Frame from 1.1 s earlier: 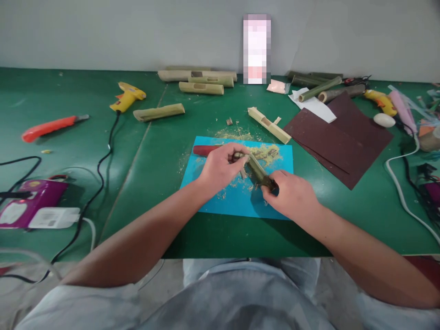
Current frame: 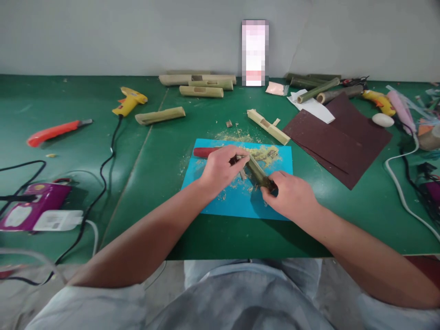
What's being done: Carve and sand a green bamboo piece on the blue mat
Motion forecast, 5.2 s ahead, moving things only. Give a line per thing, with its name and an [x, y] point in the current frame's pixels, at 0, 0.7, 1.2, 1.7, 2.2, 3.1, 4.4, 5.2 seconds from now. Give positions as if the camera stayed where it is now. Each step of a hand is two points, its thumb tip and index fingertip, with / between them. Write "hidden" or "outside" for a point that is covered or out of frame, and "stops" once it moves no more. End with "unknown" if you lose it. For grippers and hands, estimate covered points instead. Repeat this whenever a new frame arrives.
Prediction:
left hand: [247, 158]/[248, 156] [244, 159]/[247, 157] [248, 160]/[245, 166] [252, 167]/[249, 173] [254, 169]/[247, 176] [253, 167]/[245, 175] [253, 168]/[250, 175] [252, 170]/[250, 175]

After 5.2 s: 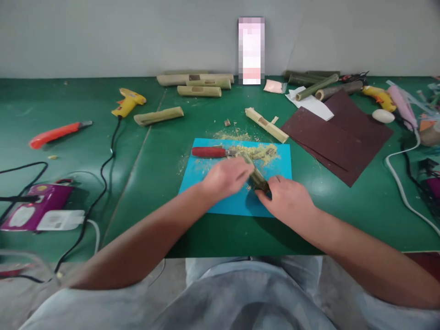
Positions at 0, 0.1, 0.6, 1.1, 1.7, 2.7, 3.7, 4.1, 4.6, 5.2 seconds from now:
small sandpaper scrap: hidden hidden hidden hidden hidden hidden hidden hidden [235, 156] [255, 173]
left hand: [250, 168]/[248, 173] [250, 168]/[248, 173] [249, 166]/[251, 166] [253, 169]/[255, 170] [252, 168]/[253, 169] [245, 163]/[242, 170] [251, 172]/[245, 179] [247, 168]/[246, 174] [234, 149]/[240, 156] [246, 174]/[262, 169]
right hand: [260, 189]/[271, 189] [261, 188]/[271, 189] [264, 185]/[273, 190] [263, 184]/[271, 186] [263, 184]/[271, 187] [261, 187]/[268, 190] [262, 187]/[269, 189] [263, 186]/[271, 189] [262, 185]/[269, 181] [261, 179]/[263, 162]

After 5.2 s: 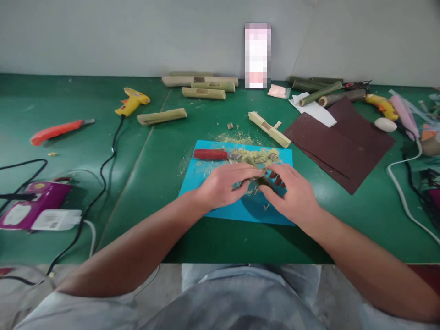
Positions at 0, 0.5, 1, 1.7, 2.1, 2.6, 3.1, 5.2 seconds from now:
green bamboo piece: [261, 183] [263, 187] [262, 185] [259, 179] [261, 180] [261, 180] [261, 179] [268, 191]
maroon sandpaper sheet with teal backing: [328, 146] [328, 146] [328, 146] [328, 146] [328, 146] [328, 146] [328, 146] [321, 140]
small sandpaper scrap: [257, 179] [261, 179] [249, 168] [240, 161] [245, 168] [246, 164] hidden [235, 160]
left hand: [248, 179]/[264, 175] [256, 177]/[259, 175] [252, 172]/[247, 171] [240, 159]/[247, 156] [248, 171]/[250, 162] [245, 166]/[252, 160] [256, 174]/[259, 173] [238, 161]/[238, 158]
right hand: [263, 186]/[265, 168] [268, 182]/[266, 189] [263, 183]/[264, 183] [261, 190]/[267, 183] [262, 191]/[267, 185] [262, 190]/[266, 185] [263, 188]/[268, 188] [330, 141]/[339, 127]

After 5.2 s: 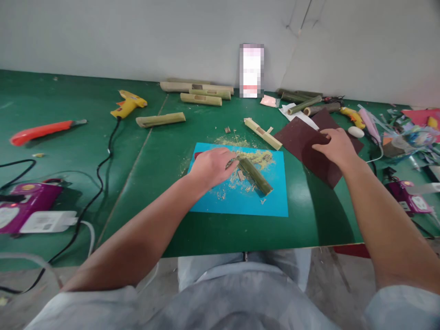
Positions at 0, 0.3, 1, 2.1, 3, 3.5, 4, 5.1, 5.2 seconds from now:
maroon sandpaper sheet with teal backing: [307, 144] [325, 118] [266, 171] [263, 159] [263, 163] [261, 170] [264, 175] [265, 189] [264, 190]
left hand: [237, 161]/[236, 159] [235, 157]/[238, 153] [238, 157]/[241, 153] [228, 149]/[231, 145] [234, 154]/[235, 138] [239, 163]/[242, 137] [240, 161]/[241, 140] [241, 154]/[240, 162] [239, 153]/[238, 162]
right hand: [314, 144]/[320, 133] [345, 121]/[347, 120] [274, 156]/[273, 156] [294, 146]/[291, 140] [302, 158]/[295, 150] [257, 161]/[255, 150] [251, 164]/[256, 165] [247, 165]/[261, 170] [246, 163]/[260, 170]

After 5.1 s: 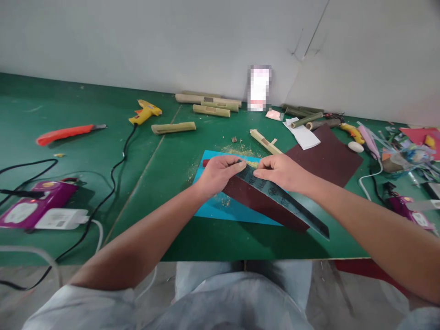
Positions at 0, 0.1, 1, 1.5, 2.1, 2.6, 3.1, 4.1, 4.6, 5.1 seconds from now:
maroon sandpaper sheet with teal backing: [269, 197] [269, 198] [263, 201] [257, 201] [251, 196] [249, 193] [242, 187] [251, 197] [254, 203] [257, 205]
left hand: [247, 164]/[246, 171] [246, 163]/[244, 170] [243, 161]/[239, 168] [241, 162]/[238, 167] [234, 156]/[232, 160] [230, 153]/[228, 156] [223, 146]/[222, 148] [232, 154]/[230, 157] [239, 161]/[236, 164] [241, 163]/[238, 165]
right hand: [253, 174]/[265, 179] [253, 172]/[265, 179] [262, 187]/[271, 194] [265, 196]/[280, 203] [269, 201]/[278, 210] [276, 202]/[285, 213] [280, 203]/[286, 215] [283, 208]/[291, 219] [277, 207]/[281, 212] [272, 203]/[280, 210]

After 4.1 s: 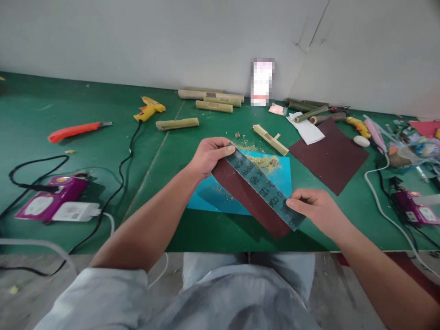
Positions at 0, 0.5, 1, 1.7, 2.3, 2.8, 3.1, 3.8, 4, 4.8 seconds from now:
maroon sandpaper sheet with teal backing: [254, 191] [258, 197] [261, 199] [264, 203] [271, 212] [268, 208] [272, 214] [272, 213] [270, 211] [274, 213]
left hand: [236, 149]/[233, 152] [243, 155]/[239, 159] [245, 157]/[241, 160] [248, 160]/[244, 163] [252, 163]/[247, 167] [253, 165]/[248, 169] [258, 170]/[254, 174] [257, 169]/[255, 176] [257, 172]/[250, 177] [257, 169]/[254, 177]
right hand: [287, 201]/[295, 213] [281, 201]/[285, 206] [275, 196]/[284, 204] [270, 189]/[276, 196] [266, 184]/[275, 190] [261, 178]/[265, 184] [262, 179]/[268, 184] [258, 178]/[264, 184] [257, 178]/[260, 183] [257, 175]/[261, 180]

